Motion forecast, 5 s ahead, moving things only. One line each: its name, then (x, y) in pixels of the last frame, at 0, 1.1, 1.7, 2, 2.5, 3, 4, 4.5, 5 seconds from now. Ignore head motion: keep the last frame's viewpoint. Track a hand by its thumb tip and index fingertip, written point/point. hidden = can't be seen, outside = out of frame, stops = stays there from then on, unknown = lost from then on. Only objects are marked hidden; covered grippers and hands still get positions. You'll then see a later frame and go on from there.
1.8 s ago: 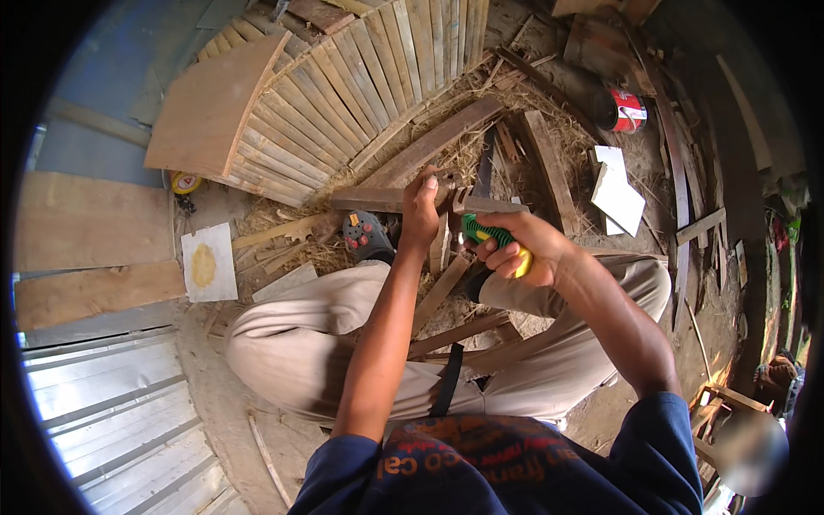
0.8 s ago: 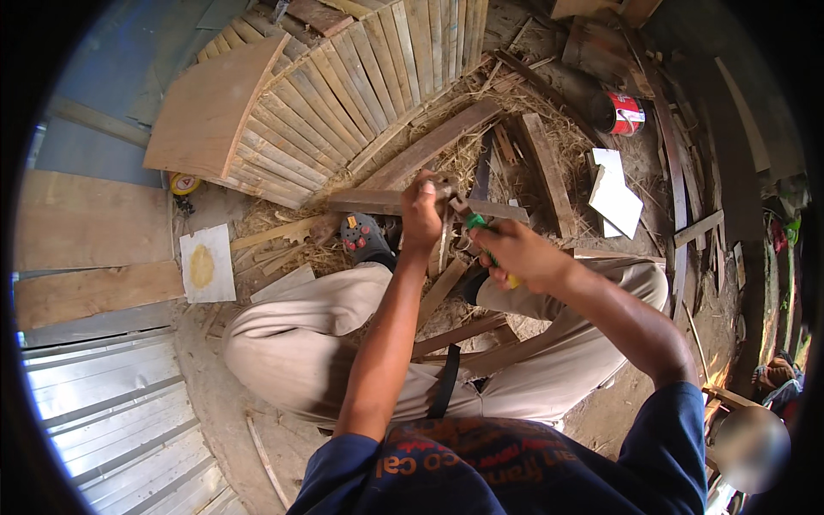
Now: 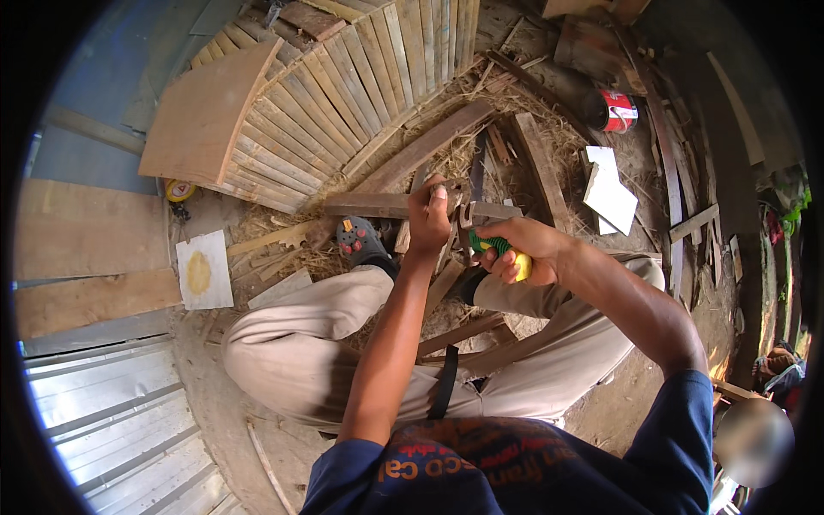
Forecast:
claw hammer with green and yellow handle: (483, 241) (501, 220) (491, 202) (489, 200) (480, 200) (476, 246) (484, 237) (483, 235) (507, 218)
wooden beam with white stripe: (451, 233) (472, 226) (451, 222) (453, 222) (440, 216) (424, 226) (448, 235) (447, 241) (410, 225)
left hand: (436, 189)/(446, 188) (459, 186)/(458, 186) (436, 182)/(435, 180) (436, 182)/(435, 177) (419, 183)/(425, 185) (396, 178)/(415, 174) (440, 197)/(447, 189) (425, 197)/(435, 186) (367, 174)/(398, 167)
right hand: (475, 231)/(482, 250) (491, 234)/(505, 245) (484, 216)/(502, 226) (485, 230)/(494, 214) (485, 234)/(495, 197) (475, 271)/(481, 275) (491, 244)/(499, 259) (486, 240)/(488, 242) (491, 214)/(494, 217)

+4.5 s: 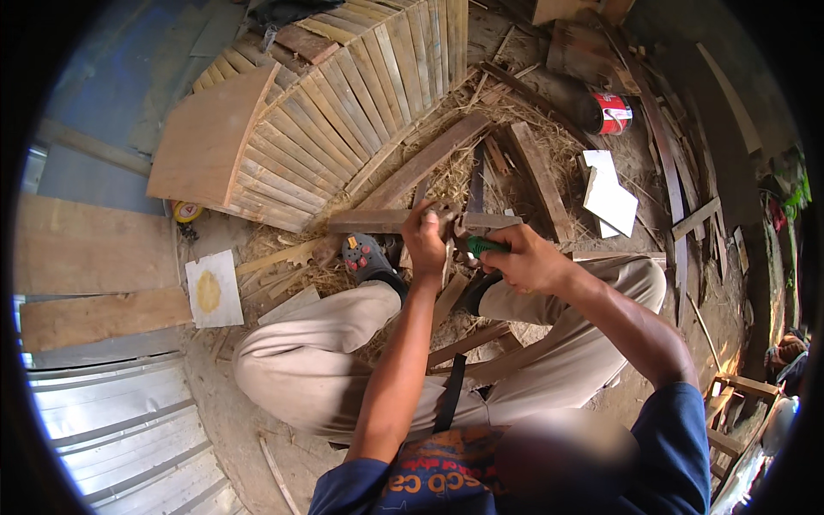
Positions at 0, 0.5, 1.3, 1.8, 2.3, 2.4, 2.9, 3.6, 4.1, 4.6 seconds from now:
claw hammer with green and yellow handle: (480, 246) (504, 228) (503, 242) (457, 235) (474, 236) (471, 235) (480, 226) (468, 234) (463, 239) (470, 230)
wooden beam with white stripe: (447, 254) (411, 239) (386, 244) (428, 240) (431, 240) (432, 241) (417, 239) (427, 258) stops
left hand: (423, 212)/(433, 201) (367, 192)/(397, 184) (320, 205)/(348, 189) (392, 194)/(407, 190) (406, 193)/(417, 186) (406, 192)/(419, 187) (378, 192)/(403, 180) (386, 226)/(406, 217) (378, 228)/(400, 218) (374, 228)/(397, 216)
right hand: (483, 251)/(486, 252) (487, 225)/(491, 227) (484, 249)/(491, 256) (436, 234)/(439, 243) (450, 235)/(450, 242) (445, 236)/(447, 244) (460, 224)/(464, 238) (457, 239)/(461, 235) stops

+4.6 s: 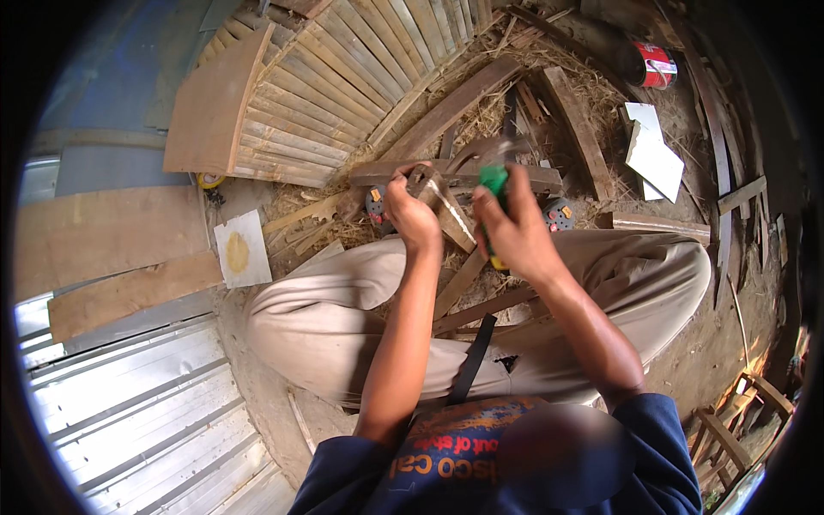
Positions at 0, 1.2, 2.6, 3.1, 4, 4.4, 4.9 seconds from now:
claw hammer with green and yellow handle: (493, 183) (475, 200) (489, 189) (483, 194) (527, 189) (501, 179) (503, 202)
wooden beam with white stripe: (449, 212) (450, 215) (453, 208) (453, 208) (458, 205) (439, 208) (403, 221)
left hand: (389, 182)/(415, 167) (402, 157)/(430, 160) (405, 161)/(433, 159) (418, 151)/(436, 153) (428, 150)/(445, 151) (393, 158)/(424, 156) (295, 195)/(348, 191)
right hand: (474, 195)/(480, 186) (472, 219)/(478, 180) (476, 193)/(476, 192) (483, 210)/(488, 173) (518, 215)/(519, 202) (484, 191)/(492, 187) (487, 205)/(501, 199)

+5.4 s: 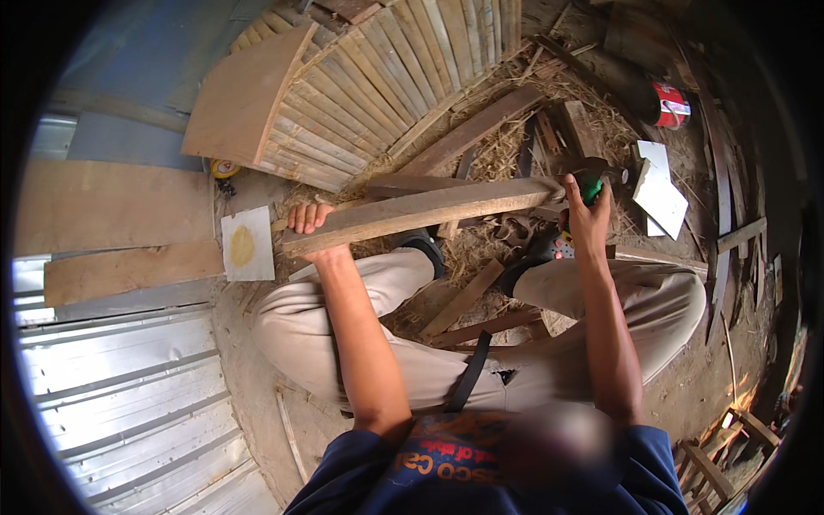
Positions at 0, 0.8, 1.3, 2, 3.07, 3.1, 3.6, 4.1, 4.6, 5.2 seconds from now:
claw hammer with green and yellow handle: (591, 189) (613, 191) (606, 193) (573, 249) (614, 247) stops
wooden beam with white stripe: (427, 210) (472, 191) (465, 201) (425, 228) (565, 161) (560, 155) (557, 141) (541, 152) (514, 178) (514, 178)
dark wooden beam with splintered edge: (451, 185) (451, 185) (451, 185) (451, 185) (464, 196) (464, 190) (433, 186) (414, 211) (500, 203) (533, 165)
left hand: (278, 216)/(289, 227) (313, 217)/(326, 204) (299, 223)/(322, 199) (308, 228)/(327, 208) (421, 184)/(422, 202) (420, 183)/(421, 198) (358, 175)/(397, 154) (360, 157)/(385, 163) (301, 151)/(320, 135) (350, 102)/(354, 100)
right hand: (568, 178)/(577, 186) (611, 180)/(608, 180) (611, 180)/(601, 173) (571, 226)/(589, 224) (554, 195)/(576, 187) (554, 193)/(576, 185) (556, 178)/(570, 167) (543, 186)/(570, 167) (573, 182)/(585, 176) (589, 240)/(596, 236)

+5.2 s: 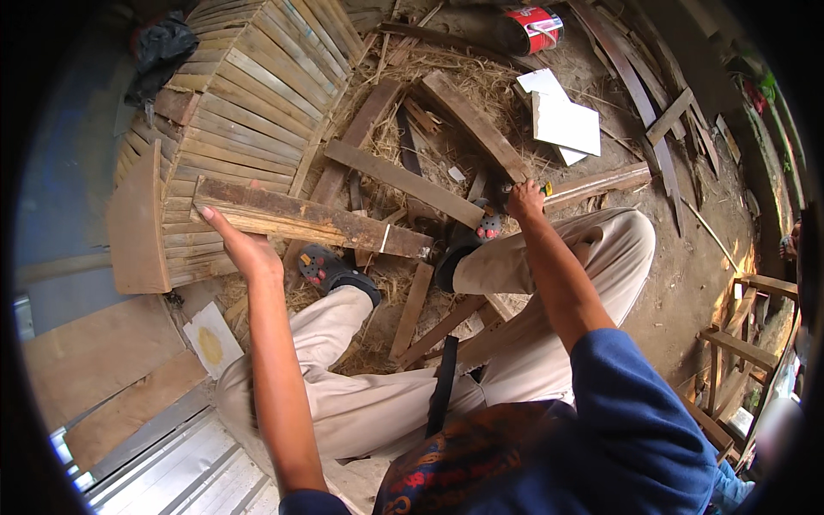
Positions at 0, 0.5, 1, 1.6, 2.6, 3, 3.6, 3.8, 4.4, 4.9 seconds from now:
claw hammer with green and yellow handle: (534, 192) (524, 202) (494, 185) (412, 261) (414, 259) (419, 258) stops
dark wooden beam with splintered edge: (315, 224) (283, 237) (267, 260) (261, 246) (276, 247) (261, 252) (268, 229) (275, 230) (281, 234) (287, 210)
left hand: (202, 210)/(216, 193) (203, 213)/(228, 189) (182, 243)/(213, 206) (189, 222)/(228, 188) (196, 232)/(245, 191) (190, 236)/(229, 198) (192, 220)/(238, 185) (197, 221)/(247, 183) (202, 242)/(256, 193) (203, 208)/(259, 170)
right hand: (511, 197)/(518, 189) (522, 212)/(528, 202) (491, 193)/(501, 198) (417, 253)/(424, 262) (416, 270)/(422, 276) (429, 275)/(436, 260) (436, 275)/(441, 274) (437, 279)/(439, 278) (419, 268)/(434, 271) (426, 271)/(431, 264)

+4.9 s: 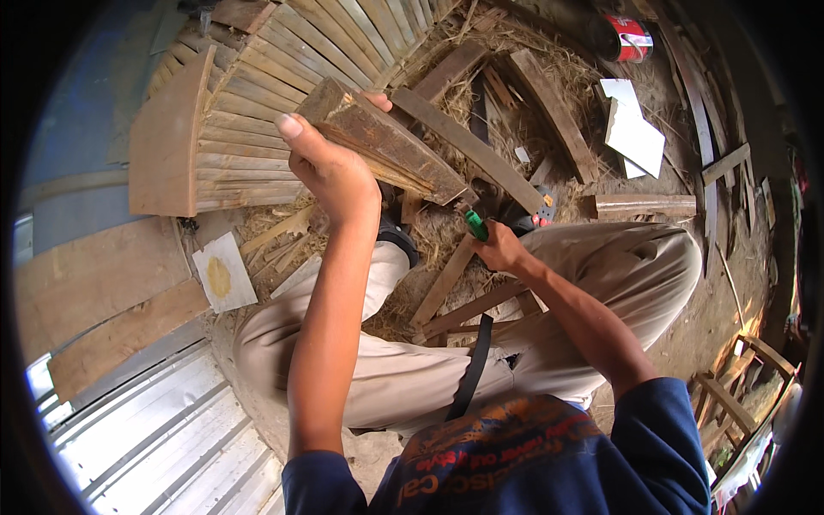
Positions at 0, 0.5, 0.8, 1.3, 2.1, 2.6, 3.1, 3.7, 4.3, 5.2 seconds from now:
claw hammer with green and yellow handle: (475, 224) (481, 228) (487, 207) (497, 186) (482, 234) (501, 192) (504, 190) (631, 149) (619, 159) (515, 197)
dark wooden beam with splintered edge: (386, 148) (365, 169) (355, 183) (368, 193) (354, 214) (366, 224) (311, 288) (463, 166) (523, 181) (361, 226)
left hand: (275, 123)/(345, 95) (228, 140)/(265, 126) (228, 166)/(275, 135) (235, 174)/(283, 156) (225, 192)/(261, 191) (233, 198)/(269, 209) (113, 394)/(168, 403) (238, 219)/(282, 204) (388, 140)/(394, 128) (256, 155)/(336, 158)
right hand: (475, 244)/(481, 239) (486, 245)/(491, 228) (482, 220)/(495, 210) (486, 198)/(499, 185) (493, 240)/(497, 229) (486, 202)/(498, 216) (491, 185)/(480, 195) (623, 125)/(614, 117) (588, 148)/(605, 114) (465, 213)/(466, 170)

